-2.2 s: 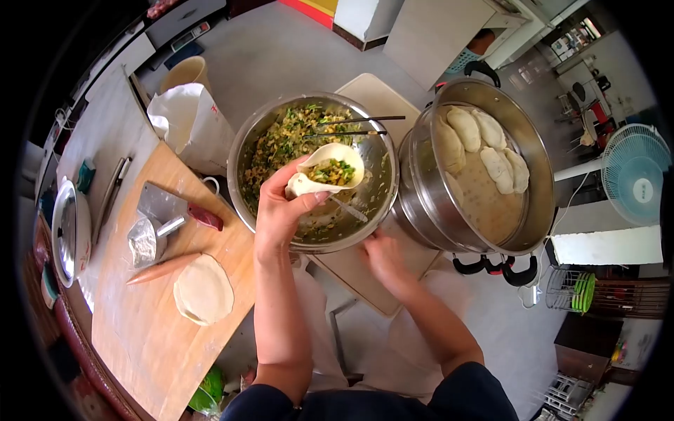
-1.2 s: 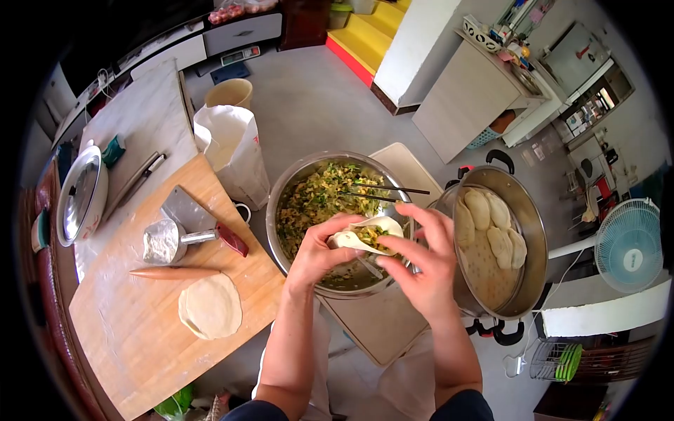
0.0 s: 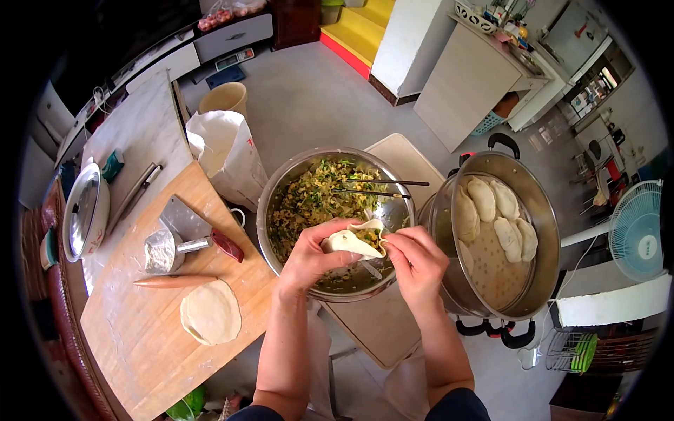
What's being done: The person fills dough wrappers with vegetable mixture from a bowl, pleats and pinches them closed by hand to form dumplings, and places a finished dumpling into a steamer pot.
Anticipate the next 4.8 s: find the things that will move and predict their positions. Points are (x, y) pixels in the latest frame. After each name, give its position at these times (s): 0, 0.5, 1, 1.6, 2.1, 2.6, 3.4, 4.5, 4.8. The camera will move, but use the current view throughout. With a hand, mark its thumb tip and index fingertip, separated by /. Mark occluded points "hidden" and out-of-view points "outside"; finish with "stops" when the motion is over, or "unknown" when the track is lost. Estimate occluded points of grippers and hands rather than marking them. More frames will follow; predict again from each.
pleated vegetable dumpling: (355, 241) (356, 242) (357, 246) (357, 242) (361, 248) (363, 242) (368, 251) (373, 250) (373, 254)
left hand: (358, 258)/(360, 224) (356, 257)/(358, 224) (359, 264)/(366, 231) (362, 260)/(366, 226) (362, 264)/(372, 234) (362, 257)/(371, 227) (365, 264)/(379, 235) (371, 261)/(386, 233) (369, 265)/(385, 236)

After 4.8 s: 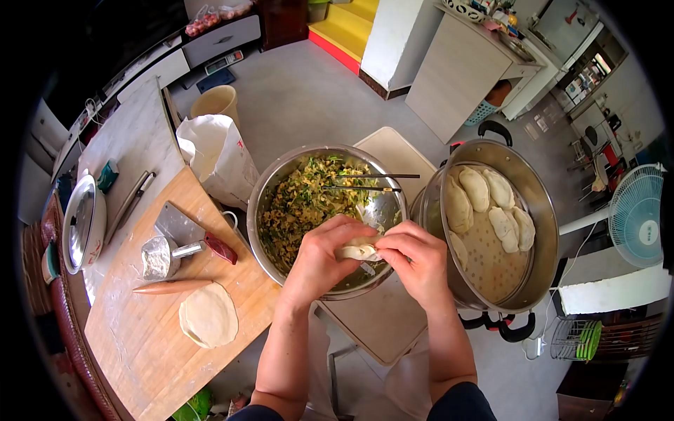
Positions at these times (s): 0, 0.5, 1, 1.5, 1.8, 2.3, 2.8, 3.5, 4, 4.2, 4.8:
pleated vegetable dumpling: (360, 250) (360, 244) (338, 277) (208, 363) (173, 371) (154, 353) (132, 342) (109, 321) (170, 285) (228, 272) (322, 246)
left hand: (357, 262)/(371, 232) (359, 253)/(366, 224) (332, 285)/(348, 254) (227, 361)/(203, 327) (181, 401)/(132, 335) (152, 368)/(144, 318) (130, 351)/(126, 320) (114, 329)/(102, 300) (183, 301)/(164, 251) (246, 288)/(225, 233) (344, 260)/(328, 216)
right hand: (380, 251)/(381, 240) (378, 248)/(382, 240) (361, 281)/(361, 275) (235, 394)/(214, 323) (188, 396)/(170, 315) (141, 319)/(134, 298) (163, 264)/(167, 259) (117, 310)/(106, 302) (195, 274)/(190, 266) (269, 264)/(258, 244) (354, 254)/(358, 235)

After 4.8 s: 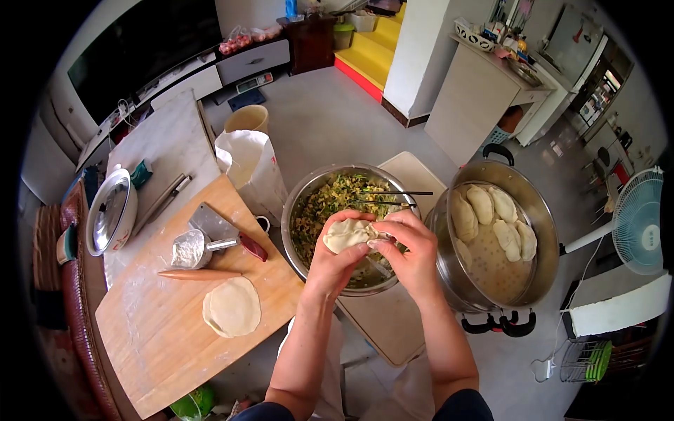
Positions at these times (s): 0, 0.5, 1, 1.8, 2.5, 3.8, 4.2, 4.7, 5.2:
left hand: (366, 247)/(356, 213) (374, 243)/(362, 213) (380, 245)/(368, 214) (372, 246)/(363, 215) (371, 251)/(366, 221) (352, 239)/(342, 203) (345, 233)/(341, 203) (355, 240)/(348, 206) (364, 245)/(353, 206)
right hand: (375, 243)/(378, 227) (379, 236)/(383, 227) (380, 238)/(383, 225) (365, 237)/(363, 226) (356, 246)/(348, 228) (374, 230)/(372, 221) (380, 233)/(383, 219) (379, 233)/(382, 217) (371, 236)/(370, 220)

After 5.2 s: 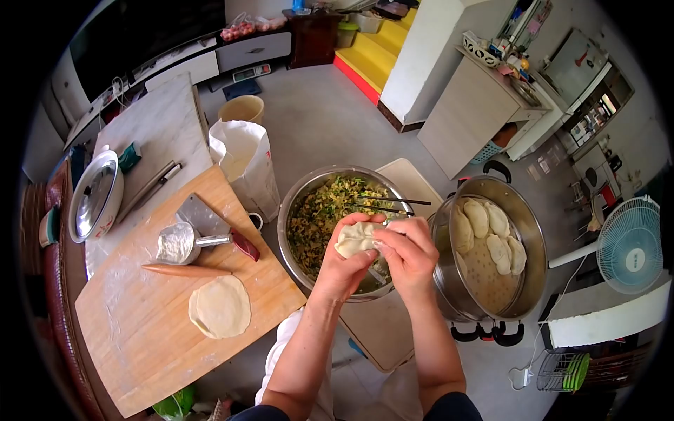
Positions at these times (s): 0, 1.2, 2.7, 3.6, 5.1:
pleated vegetable dumpling: (358, 240) (367, 246) (501, 247) (481, 258) (484, 265)
left hand: (374, 254)/(364, 214) (383, 261)/(383, 225) (331, 221)/(335, 206) (328, 216)/(326, 201) (192, 306)/(184, 301)
right hand: (380, 245)/(383, 230) (374, 254)/(373, 244) (494, 245)/(492, 226) (480, 263)/(482, 242) (252, 325)/(246, 311)

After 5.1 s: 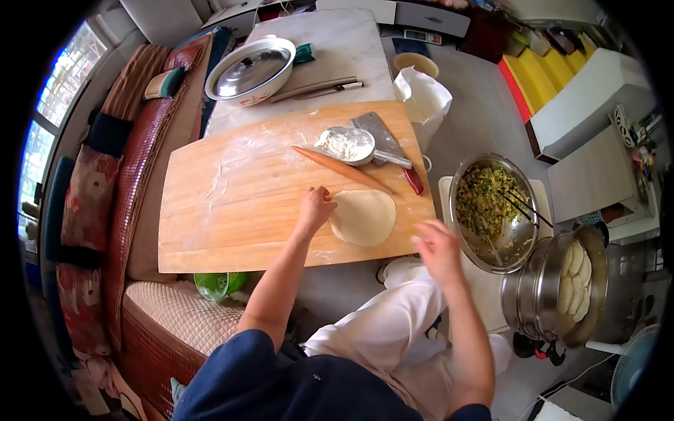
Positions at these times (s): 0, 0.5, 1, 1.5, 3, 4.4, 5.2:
round dough wrapper: (363, 217) (363, 211) (369, 212) (411, 211) (450, 163) stops
metal spoon: (492, 248) (492, 248) (492, 248) (492, 248) hidden (500, 210) (509, 223)
left hand: (333, 203)/(326, 196) (345, 204)/(346, 203) (357, 202)/(360, 200) (340, 196)/(336, 185) (434, 150)/(448, 141) (438, 155)/(451, 149) (435, 156)/(448, 149)
right hand: (415, 240)/(417, 227) (361, 212)/(363, 206) (378, 212)/(373, 214) (430, 208)/(422, 199) (486, 240)/(484, 243) (500, 219)/(498, 218) (519, 237)/(517, 235)

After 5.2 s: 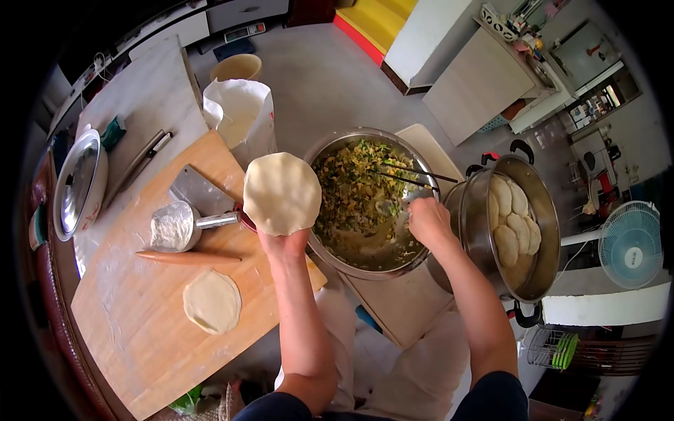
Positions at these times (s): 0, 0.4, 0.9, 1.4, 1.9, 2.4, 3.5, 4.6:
round dough wrapper: (282, 194) (284, 193) (283, 194) (282, 194) (284, 193) (285, 193) (337, 193) (301, 192)
metal spoon: (396, 209) (384, 202) (377, 210) (372, 238) (352, 224) (348, 211) (368, 198) (409, 207)
left hand: (252, 198)/(267, 175) (252, 199)/(267, 175) (253, 198)/(267, 174) (250, 197)/(266, 174) (253, 197)/(268, 174) (256, 196)/(270, 174) (306, 182)/(329, 165) (269, 189)/(285, 169)
right hand: (418, 217)/(413, 214) (404, 208)/(399, 207) (396, 214)/(389, 211) (387, 241)/(383, 241) (362, 228)/(357, 225) (355, 218)/(351, 215) (391, 221)/(382, 202) (421, 216)/(419, 215)

